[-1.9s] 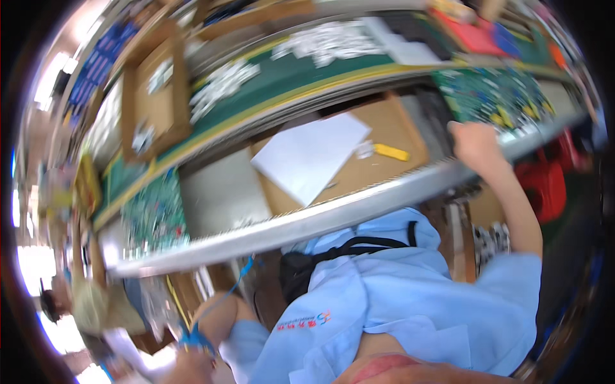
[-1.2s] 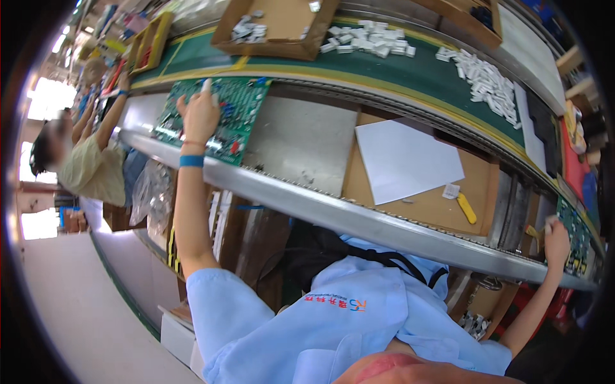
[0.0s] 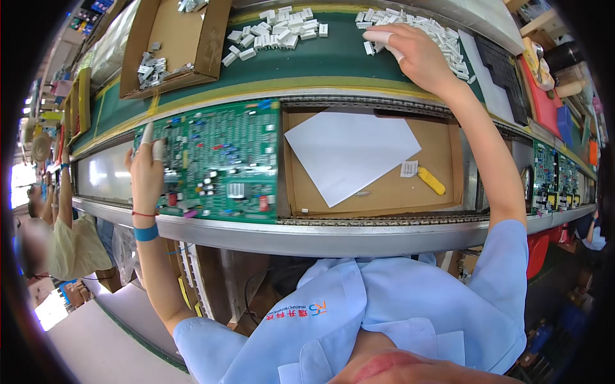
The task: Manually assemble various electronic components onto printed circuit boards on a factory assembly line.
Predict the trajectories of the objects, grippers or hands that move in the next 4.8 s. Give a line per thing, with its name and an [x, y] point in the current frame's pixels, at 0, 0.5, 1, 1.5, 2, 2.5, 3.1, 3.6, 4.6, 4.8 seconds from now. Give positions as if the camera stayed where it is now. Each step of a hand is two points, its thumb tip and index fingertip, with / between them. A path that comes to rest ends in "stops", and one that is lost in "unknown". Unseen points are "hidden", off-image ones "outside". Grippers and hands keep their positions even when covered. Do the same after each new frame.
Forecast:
green circuit board: [234, 161] [355, 160] [360, 161] stops
green circuit board: [168, 165] [250, 160] [231, 163] stops
long white pin connector: hidden hidden hidden hidden [436, 63] [331, 98] [329, 99] [342, 102] stops
short white connector: hidden hidden hidden hidden [397, 57] [270, 153] [283, 190] [297, 198] [307, 198] [307, 198]
left hand: [155, 147]/[153, 129] [245, 143]/[249, 109] [332, 87]/[334, 79] [412, 55]/[389, 53] [402, 57]/[395, 45] [268, 154]/[267, 142] [282, 194]/[275, 198] [297, 194]/[286, 199] [368, 27]/[360, 21] [363, 25]/[351, 21]
right hand: [394, 45]/[373, 34] [410, 61]/[396, 55] [431, 67]/[427, 53] [439, 67]/[435, 53] [442, 59]/[437, 45] [347, 94]/[339, 92] [341, 95]/[338, 89] [433, 63]/[434, 54] [414, 70]/[412, 64] [416, 69]/[407, 61]

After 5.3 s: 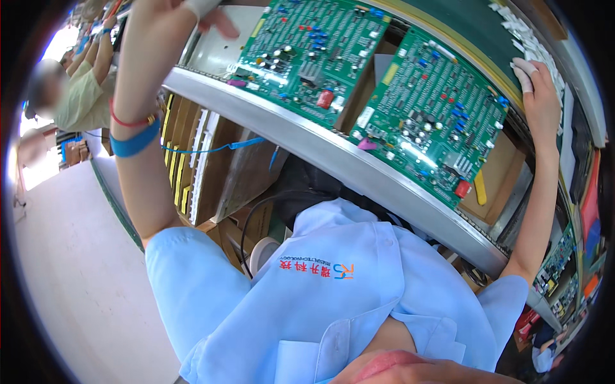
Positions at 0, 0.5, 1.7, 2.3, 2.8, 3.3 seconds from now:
green circuit board: [309, 53] [309, 53] [309, 53] [327, 55] [340, 51] [345, 55]
long white pin connector: [514, 67] [519, 65] outside outside stops
short white connector: hidden [245, 63] [262, 69] stops
left hand: outside [236, 63]/[233, 63] [238, 46]/[244, 52] [249, 57]/[253, 65] [247, 50]/[243, 63] outside
right hand: [522, 71]/[518, 60] [523, 67]/[521, 60] outside [449, 7]/outside [571, 154]/[581, 139] [569, 136]/[574, 127]

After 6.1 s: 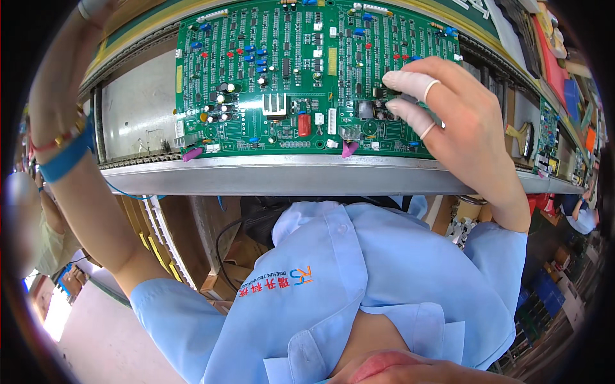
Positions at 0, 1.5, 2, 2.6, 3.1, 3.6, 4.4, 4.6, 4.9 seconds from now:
silver finned heat sink: hidden [352, 95] [365, 111] [365, 114] [377, 113] [377, 112] [368, 122] stops
black box-shaped component: [381, 95] [357, 107] [357, 107] [357, 107] [357, 107] [357, 107] hidden hidden hidden
right hand: [399, 106]/[397, 84] [434, 87]/[429, 62] [439, 91]/[446, 67] [436, 94]/[442, 68] [439, 91]/[446, 68] [439, 90]/[445, 66] [447, 95]/[448, 72] [452, 89]/[449, 65] [449, 94]/[447, 63]

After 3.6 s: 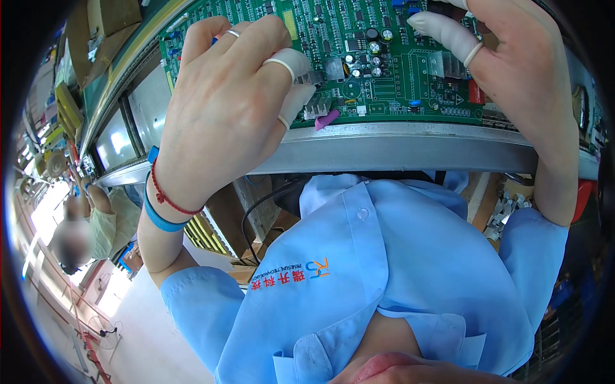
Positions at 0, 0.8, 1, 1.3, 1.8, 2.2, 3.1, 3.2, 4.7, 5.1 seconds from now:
silver finned heat sink: [310, 77] [353, 84] [361, 86] stops
silver finned heat sink: hidden hidden hidden hidden hidden [105, 71] [167, 104] [166, 107] [207, 124] [204, 121]
black box-shaped component: hidden hidden hidden [468, 15] outside [288, 7] [209, 107] [209, 106] [205, 114] [206, 112]
left hand: [292, 91]/[299, 70] [303, 93]/[306, 76] [268, 60]/[273, 49] [88, 55]/[92, 45] [108, 30]/[110, 26] [101, 79]/[96, 64] [161, 120]/[153, 101] [160, 121]/[151, 103] [196, 127]/[196, 97] [136, 93]/[125, 75]
right hand: [427, 25]/outside [450, 32]/outside [455, 23]/outside [458, 33]/outside [433, 24]/outside [287, 17]/[273, 2] [220, 103]/[204, 99] [222, 102]/[206, 100] [326, 6]/outside unknown

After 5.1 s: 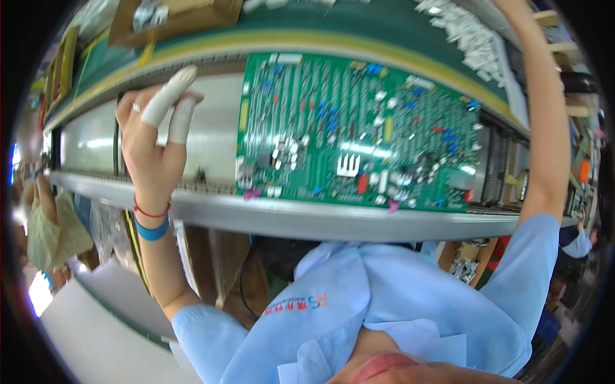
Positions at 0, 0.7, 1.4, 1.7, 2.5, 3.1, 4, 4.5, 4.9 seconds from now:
black cylindrical capacitor: hidden hidden hidden [500, 74] [428, 192] [412, 194] stops
white rectangular connector block: hidden hidden hidden outside hidden hidden [411, 155] [420, 174] [424, 203]
left hand: [188, 102]/[193, 75] [199, 95]/[204, 71] [311, 4]/outside outside outside [398, 81]/[385, 65] [401, 155]/[387, 137] [397, 167]/[396, 149] [406, 201]/[411, 191]

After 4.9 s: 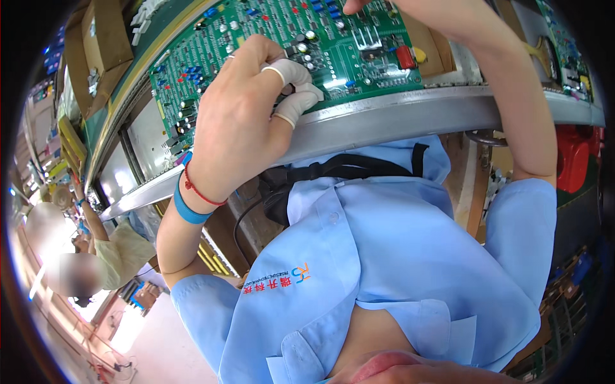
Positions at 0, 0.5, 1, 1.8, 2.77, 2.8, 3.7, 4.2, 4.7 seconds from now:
black cylindrical capacitor: hidden hidden [256, 48] [186, 138] [183, 139] [183, 140] [181, 127] hidden hidden
white rectangular connector block: hidden hidden [153, 108] [142, 176] [159, 155] [159, 155] [175, 146] [186, 140] [196, 132]
left hand: [307, 99]/[301, 85] [317, 104]/[311, 88] [158, 111]/[166, 78] [139, 178]/[131, 161] [151, 160]/[149, 145] [151, 159]/[150, 145] [153, 163]/[152, 146] [188, 149]/[181, 142] [196, 141]/[190, 133]
right hand: outside outside [262, 52]/[256, 44] [193, 141]/[194, 129] [189, 137]/[189, 128] [190, 139]/[190, 129] [188, 131]/[181, 121] [215, 103]/[207, 84] [279, 46]/[271, 30]

